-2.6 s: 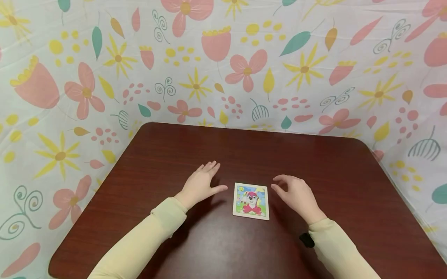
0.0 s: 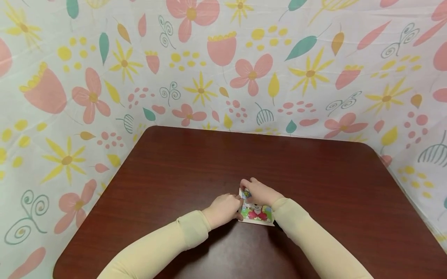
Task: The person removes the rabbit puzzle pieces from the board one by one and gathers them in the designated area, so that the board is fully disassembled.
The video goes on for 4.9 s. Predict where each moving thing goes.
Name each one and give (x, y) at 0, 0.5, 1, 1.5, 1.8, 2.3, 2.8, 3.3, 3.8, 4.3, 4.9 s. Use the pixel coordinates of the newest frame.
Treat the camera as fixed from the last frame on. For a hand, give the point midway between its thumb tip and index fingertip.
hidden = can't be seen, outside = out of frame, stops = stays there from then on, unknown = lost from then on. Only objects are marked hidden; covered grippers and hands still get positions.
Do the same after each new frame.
blue corner puzzle piece with yellow sun: (246, 194) (248, 193) (246, 194) (257, 193) (270, 194) (284, 196) stops
right hand: (251, 197) (252, 195) (254, 190) (267, 188) (279, 190) (293, 192) (290, 189) (283, 187) (261, 192) (257, 198) (257, 198)

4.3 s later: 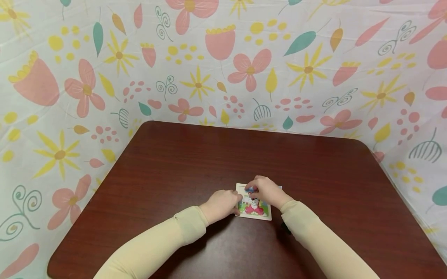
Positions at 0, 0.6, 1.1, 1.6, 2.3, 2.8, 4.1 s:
blue and pink edge puzzle piece: (251, 190) (252, 189) (253, 190) (252, 190) (254, 190) (273, 187) (295, 192)
right hand: (254, 194) (255, 193) (255, 192) (257, 192) (258, 191) (277, 189) (299, 194)

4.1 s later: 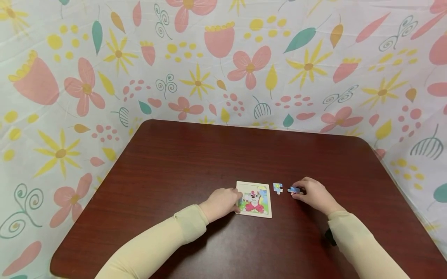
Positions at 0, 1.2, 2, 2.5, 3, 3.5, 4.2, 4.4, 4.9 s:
left hand: (246, 208) (245, 208) (259, 207) (257, 208) (255, 210) (254, 211) (261, 209) stops
right hand: (300, 192) (269, 191) (266, 191) (266, 193) (266, 194) (265, 194) (266, 191) (266, 191) (268, 186)

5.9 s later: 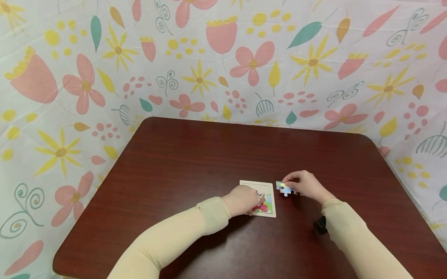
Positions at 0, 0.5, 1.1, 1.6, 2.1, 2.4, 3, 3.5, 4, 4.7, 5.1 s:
blue and yellow corner puzzle piece: (285, 190) (305, 193) (316, 194) stops
left hand: (261, 208) (263, 208) (264, 209) (264, 209) (264, 209) (263, 209) (258, 210) (258, 210) (248, 210) stops
right hand: (292, 184) (311, 187) (321, 189) (323, 189) (323, 188) (318, 182) (271, 187) (261, 194) (255, 197) stops

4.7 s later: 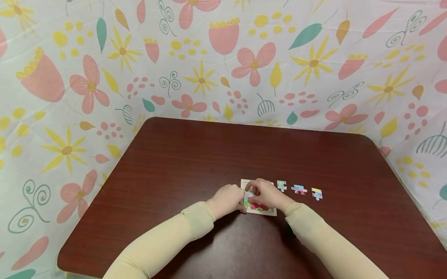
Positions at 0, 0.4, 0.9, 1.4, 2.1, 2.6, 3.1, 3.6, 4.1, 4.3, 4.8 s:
white and pale blue edge puzzle piece: (249, 195) (249, 195) (250, 195) (250, 195) (249, 196) (250, 196) (250, 196) (259, 196) (273, 199) (278, 200) (286, 202)
right hand: (254, 196) (255, 196) (254, 196) (253, 192) (253, 192) (254, 192) (256, 192) (263, 189) (277, 193) (282, 195) (290, 198)

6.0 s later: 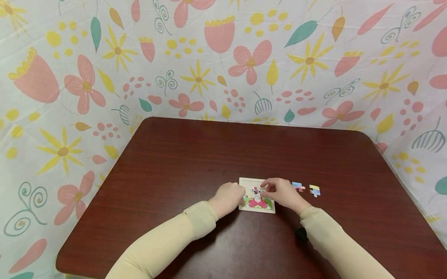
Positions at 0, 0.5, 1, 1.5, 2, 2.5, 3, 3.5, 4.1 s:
puzzle piece with cartoon animal face: (257, 194) (258, 193) (258, 192) (258, 192) (258, 192) (257, 193) (259, 191) (267, 195) (287, 200)
right hand: (268, 191) (263, 193) (264, 194) (264, 193) (264, 193) (264, 187) (266, 185) (275, 187) (294, 191)

